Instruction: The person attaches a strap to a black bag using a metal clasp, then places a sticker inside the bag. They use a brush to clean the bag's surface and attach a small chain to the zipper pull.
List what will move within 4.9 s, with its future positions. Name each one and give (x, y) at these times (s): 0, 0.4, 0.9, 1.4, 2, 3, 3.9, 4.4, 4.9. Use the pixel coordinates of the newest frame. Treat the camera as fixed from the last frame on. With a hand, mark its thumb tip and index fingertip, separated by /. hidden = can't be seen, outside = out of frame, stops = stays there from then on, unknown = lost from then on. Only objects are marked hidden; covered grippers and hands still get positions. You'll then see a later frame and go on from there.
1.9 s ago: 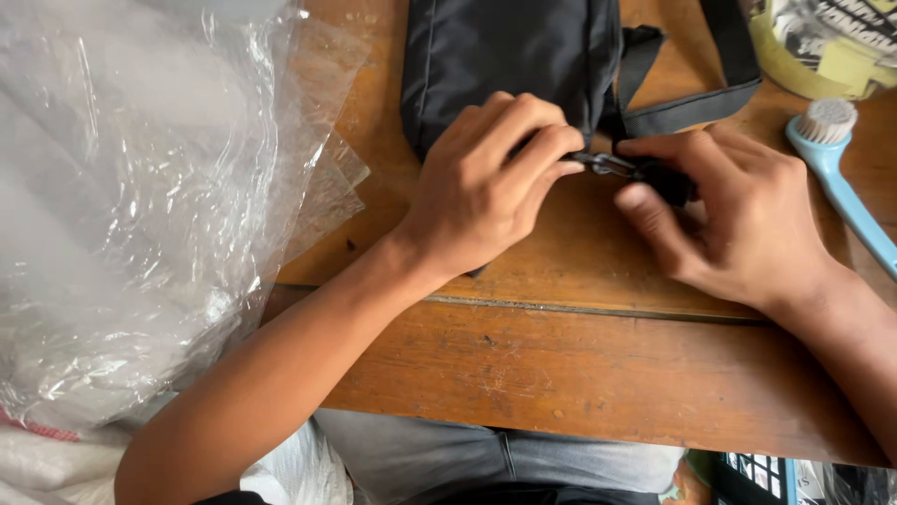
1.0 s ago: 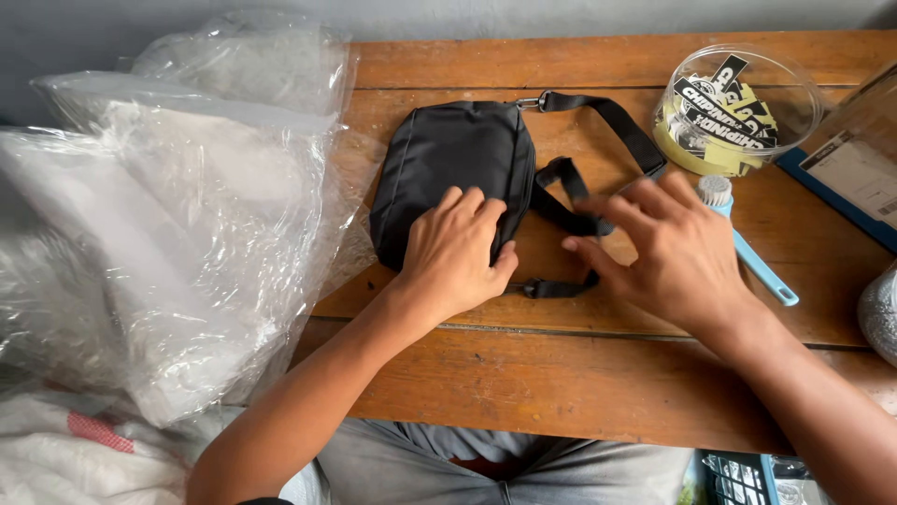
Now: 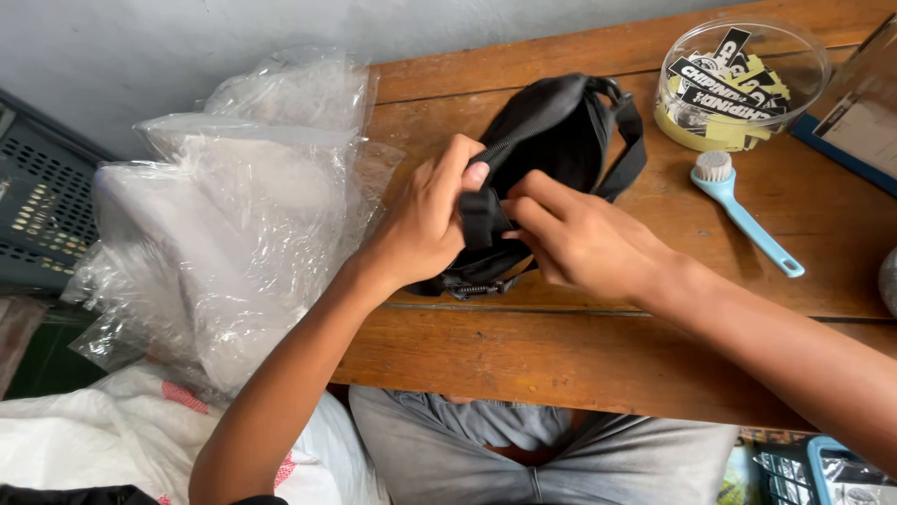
black zip bag: (526, 175) (541, 212) (529, 208) (540, 213) (541, 213) (533, 224) (542, 224) (553, 227) (525, 230)
black shoulder strap: (589, 194) (691, 232) (646, 188) (631, 209) (631, 217) hidden hidden hidden hidden
left hand: (479, 172)/(484, 165) (536, 216)/(534, 229) (514, 195)/(512, 203) (524, 196)/(519, 211) (537, 212)/(530, 232) (533, 213)/(524, 237) (522, 223)/(532, 235) (555, 298)/(544, 252) (481, 276)/(528, 256)
right hand: (516, 228)/(519, 221) (508, 251)/(529, 249) (561, 276)/(545, 240) (562, 254)/(564, 247) (534, 259)/(535, 259) (549, 278)/(527, 258) (520, 303)/(535, 294) (529, 272)/(566, 271) (592, 280)/(578, 250)

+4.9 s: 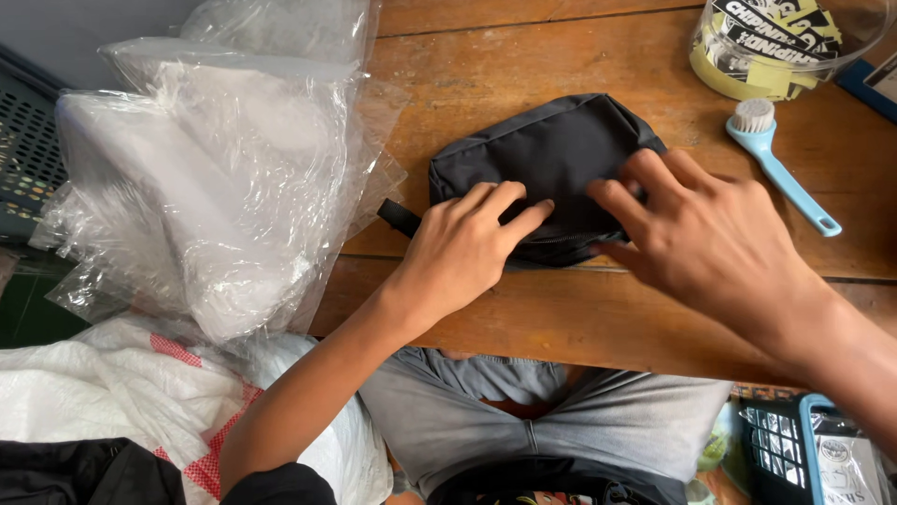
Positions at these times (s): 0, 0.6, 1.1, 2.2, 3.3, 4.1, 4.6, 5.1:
black zip bag: (544, 175) (543, 179) (539, 179) (516, 171) (509, 173) (505, 170) (509, 168) (503, 177)
light blue brush: (778, 168) (778, 168) (778, 168) (778, 168) (696, 124) (676, 175) (656, 153) (488, 189)
left hand: (493, 227)/(546, 205) (541, 250)/(539, 212) (564, 218)/(558, 144) (549, 262)/(561, 208) (544, 261)/(539, 238) (593, 234)/(552, 232) (608, 244)/(566, 238) (622, 263)/(577, 242)
right hand: (613, 232)/(601, 199) (603, 223)/(594, 192) (560, 208)/(541, 154) (735, 186)/(795, 158) (717, 118)/(693, 116) (685, 167)/(671, 166) (663, 153)/(656, 145) (489, 186)/(479, 181)

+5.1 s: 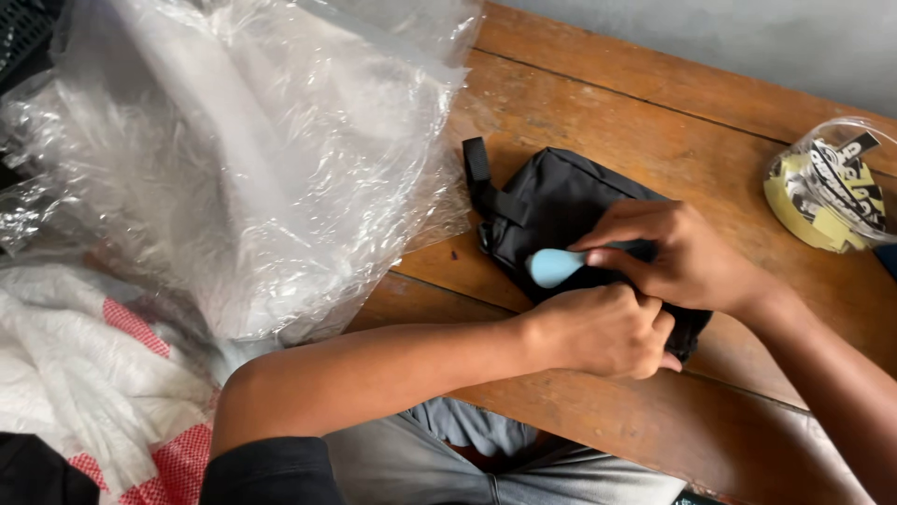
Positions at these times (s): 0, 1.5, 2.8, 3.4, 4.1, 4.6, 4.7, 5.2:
black zip bag: (589, 245) (575, 223) (536, 267) (514, 231) stops
light blue brush: (589, 260) (762, 246) stops
left hand: (682, 367)/(637, 330) (670, 298)/(674, 301) (570, 225)/(553, 198) (795, 408)/(831, 376) outside outside outside outside
right hand: (593, 257)/(579, 247) (763, 259)/(772, 235) (713, 269)/(749, 238) outside outside outside outside outside

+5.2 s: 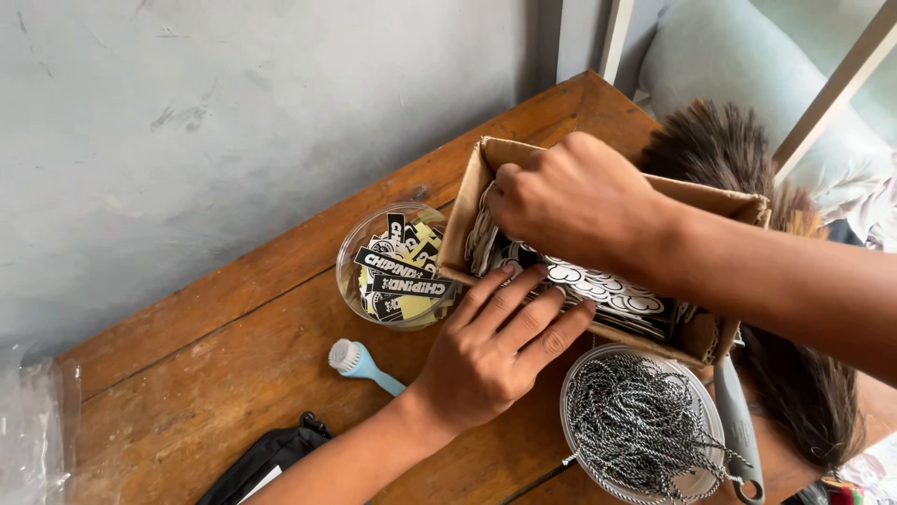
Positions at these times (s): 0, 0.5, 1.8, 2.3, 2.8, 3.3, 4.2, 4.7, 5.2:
cardboard box of tags: (600, 252) (591, 244) (453, 360) (453, 360) (453, 360) hidden hidden hidden hidden
skull and crossbones tag: hidden (491, 215) outside outside outside outside outside outside outside
left hand: (555, 325)/(591, 304) (541, 317)/(588, 287) outside outside outside outside outside outside outside
right hand: (520, 190)/(537, 210) (516, 159)/(493, 156) outside outside (210, 481)/(205, 481) (255, 500)/outside outside/(283, 504) outside/(285, 501) outside

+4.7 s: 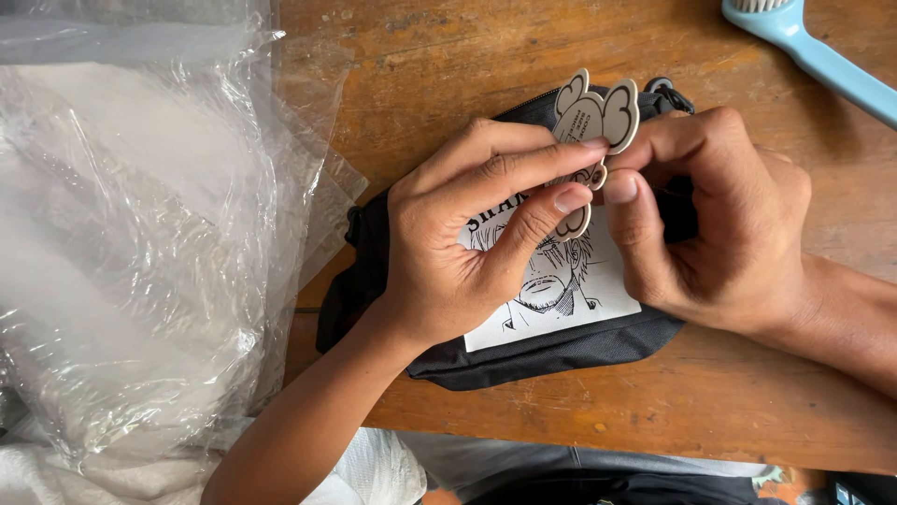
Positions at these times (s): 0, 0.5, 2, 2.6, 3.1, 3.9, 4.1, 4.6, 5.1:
skull and crossbones tag: (591, 143) (576, 138) (548, 191) (541, 215) (546, 215) (534, 231) (535, 229) (546, 225) (525, 235)
black and white cord: (600, 174) hidden (574, 218) (576, 175) (619, 144) (587, 180) (592, 180) (604, 199) (576, 221)
left hand: (577, 188)/(591, 149) (574, 183)/(584, 169) (514, 158)/(522, 148) (558, 185)/(563, 172) (560, 180)/(573, 132) (572, 201)/(582, 173) (576, 207)/(561, 168) (577, 204)/(584, 188) (571, 226)/(551, 184)
right hand: (617, 173)/(635, 160) (601, 181)/(610, 179) (594, 253)/(571, 222) (597, 209)/(595, 195) (606, 189)/(625, 113) (600, 202)/(611, 186) (593, 196)/(606, 163) (603, 195)/(614, 162) (594, 196)/(604, 185)

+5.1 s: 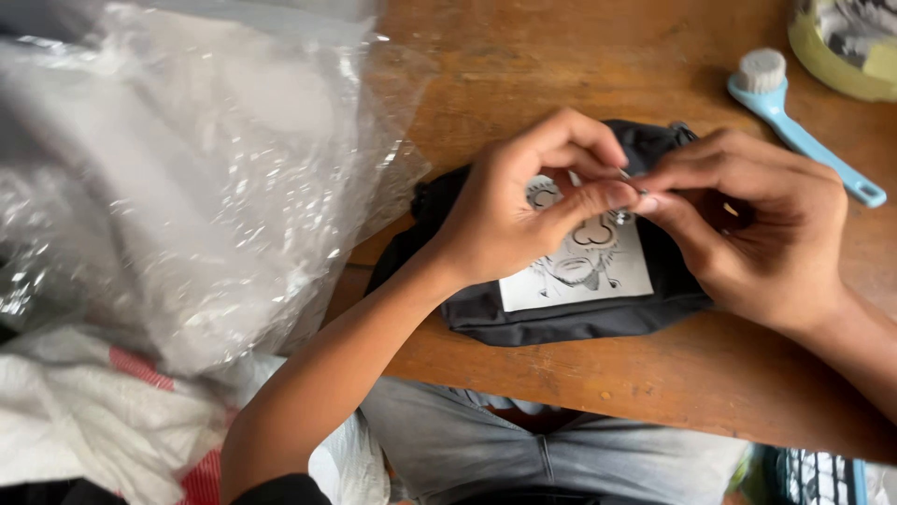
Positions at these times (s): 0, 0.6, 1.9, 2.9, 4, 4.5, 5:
black zip bag: (554, 241) (566, 236) (540, 98) (524, 155) stops
skull and crossbones tag: (582, 210) (597, 203) (660, 231) hidden hidden hidden hidden
black and white cord: (624, 203) (622, 194) (695, 185) hidden hidden hidden hidden
left hand: (630, 195)/(616, 168) (458, 210)/(395, 191) (446, 184)/(445, 199) (453, 258)/(449, 251) (647, 135)/(636, 156) (637, 136)/(633, 151) (642, 154)/(659, 124)
right hand: (634, 193)/(642, 186) (636, 190)/(633, 189) (702, 169)/(701, 161) unknown

